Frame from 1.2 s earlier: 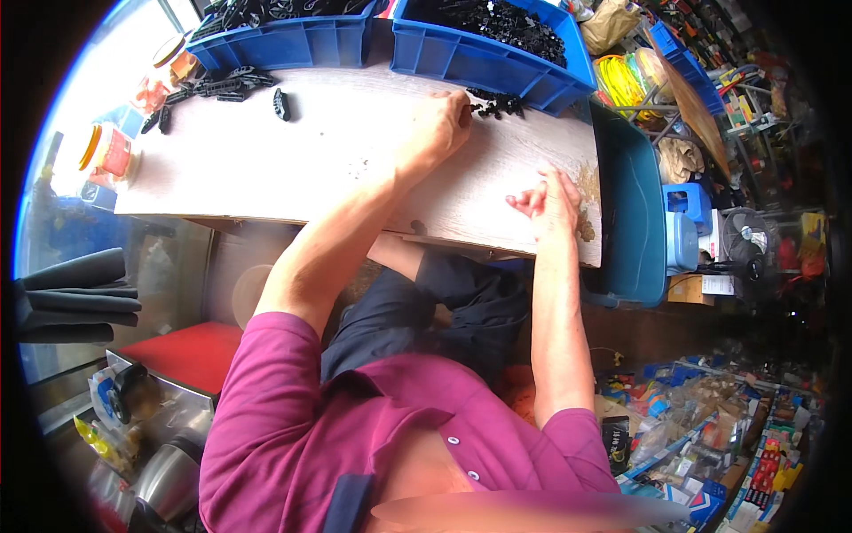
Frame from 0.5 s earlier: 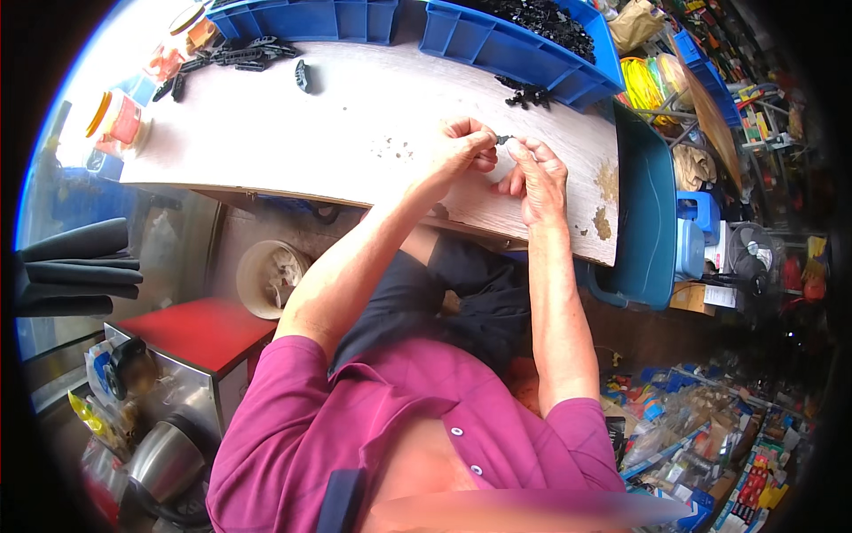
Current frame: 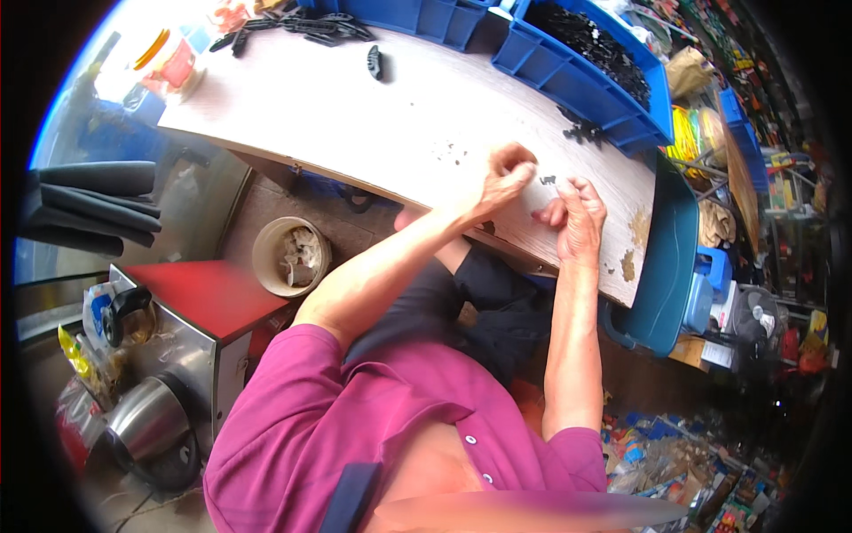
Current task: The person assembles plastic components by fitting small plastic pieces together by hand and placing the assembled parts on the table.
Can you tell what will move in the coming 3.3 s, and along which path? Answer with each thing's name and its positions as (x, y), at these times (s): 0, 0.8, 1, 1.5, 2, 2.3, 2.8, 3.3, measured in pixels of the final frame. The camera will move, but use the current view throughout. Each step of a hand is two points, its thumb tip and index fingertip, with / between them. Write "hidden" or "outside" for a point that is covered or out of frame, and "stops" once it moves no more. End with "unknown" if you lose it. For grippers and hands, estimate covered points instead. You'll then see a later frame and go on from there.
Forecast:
long black plastic clip: (375, 61) (410, 73) (431, 84) (446, 111) (462, 141) (508, 175) (528, 189) (534, 192)
left hand: (525, 164)/(525, 161) (405, 77)/(400, 61) (422, 94)/(416, 83) (438, 134)/(446, 109) (450, 144)/(457, 131) (506, 179)/(505, 163) (533, 197)/(537, 186) (528, 178)/(527, 182)
right hand: (560, 182)/(560, 180) (567, 181)/(567, 184) (568, 180)/(568, 183) (567, 184)/(569, 182) (570, 185)/(572, 187) (570, 187)/(565, 186) (552, 189)/(553, 187) (543, 188)/(546, 185)

